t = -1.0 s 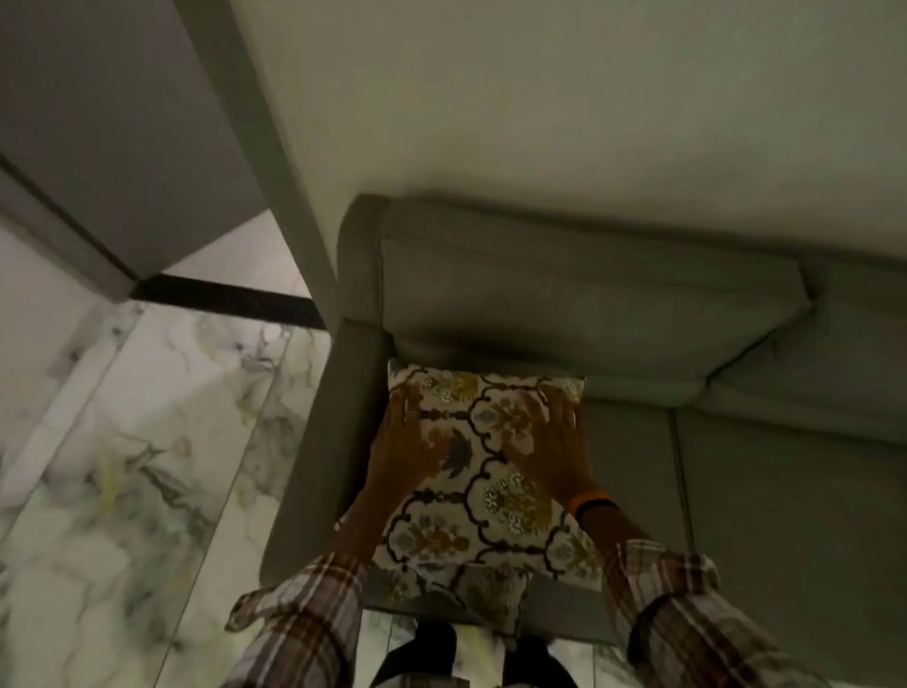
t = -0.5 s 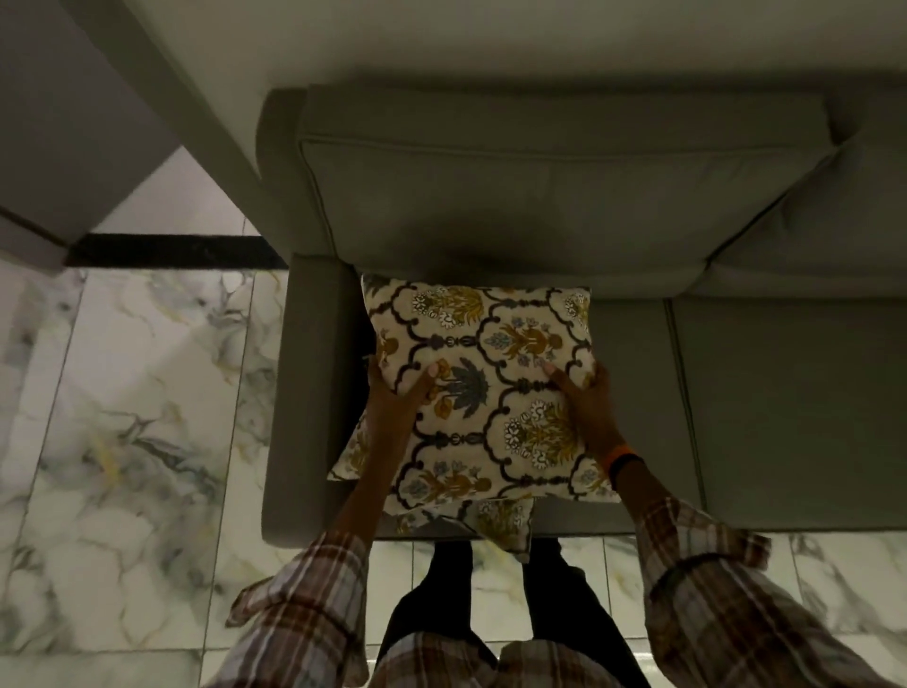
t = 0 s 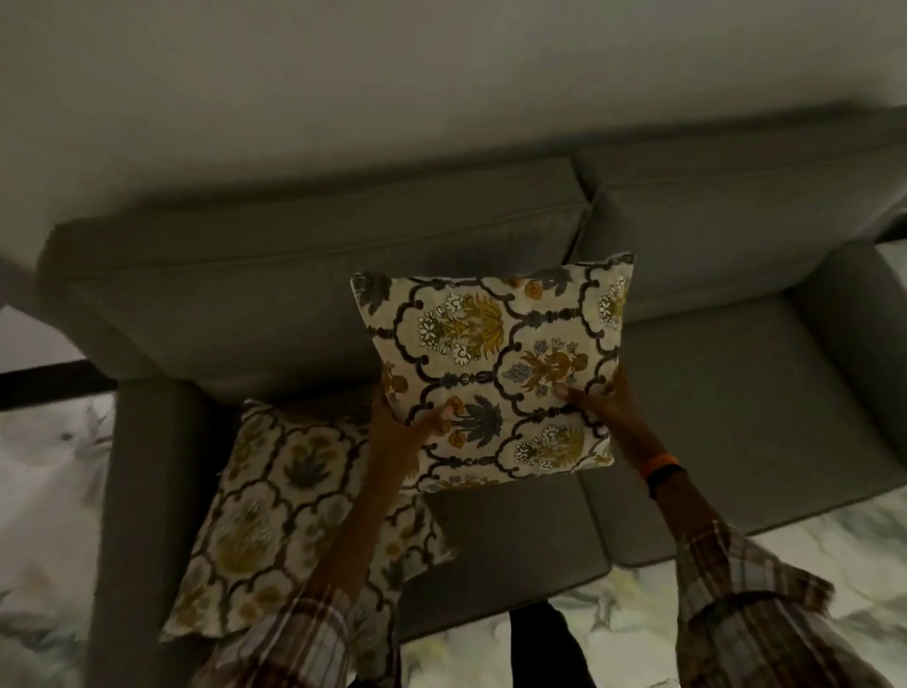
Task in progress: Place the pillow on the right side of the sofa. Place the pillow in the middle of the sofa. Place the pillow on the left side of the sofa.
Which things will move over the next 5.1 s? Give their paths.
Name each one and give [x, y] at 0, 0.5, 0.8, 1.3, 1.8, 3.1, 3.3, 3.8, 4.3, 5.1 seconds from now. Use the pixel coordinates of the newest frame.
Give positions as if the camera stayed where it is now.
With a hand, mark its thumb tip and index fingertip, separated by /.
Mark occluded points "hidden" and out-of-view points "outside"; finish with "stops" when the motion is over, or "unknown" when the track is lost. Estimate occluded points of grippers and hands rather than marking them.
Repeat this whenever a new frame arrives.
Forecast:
floral patterned pillow: [496, 373] [562, 339] [562, 342] [550, 349] stops
floral patterned pillow: [286, 522] [286, 522] [286, 522] [286, 522] [336, 529] [676, 397] [731, 362] [785, 297] [787, 301] [725, 345]
left hand: [452, 413]/[396, 375] [547, 370]/[490, 352] [544, 364]/[488, 354] [489, 420]/[452, 384] [252, 473]/[209, 469] [683, 412]/[625, 378] [745, 380]/[692, 339] [797, 330]/[760, 300] [790, 339]/[739, 302] [483, 493]/[461, 458]
right hand: [554, 399]/[583, 358] [599, 369]/[621, 327] [594, 366]/[623, 333] [529, 427]/[569, 403] [339, 501]/[395, 491] [769, 377]/[766, 359] [845, 345]/[831, 328] [874, 300]/[859, 280] [855, 317]/[853, 324] [503, 487]/[516, 462]

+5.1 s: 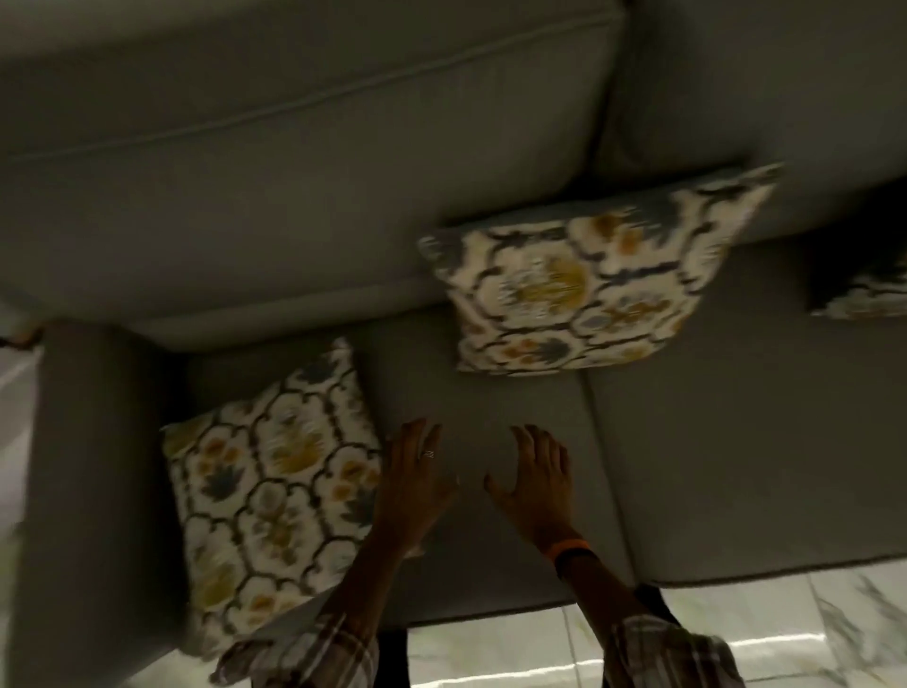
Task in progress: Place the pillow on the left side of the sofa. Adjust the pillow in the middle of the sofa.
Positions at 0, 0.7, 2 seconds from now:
floral patterned pillow: [276, 496] [225, 457] [181, 357]
left hand: [459, 482]/[436, 433] [194, 474]/[161, 446] [394, 481]/[371, 426]
right hand: [484, 478]/[512, 443] [281, 436]/[315, 393] [446, 438]/[501, 392]

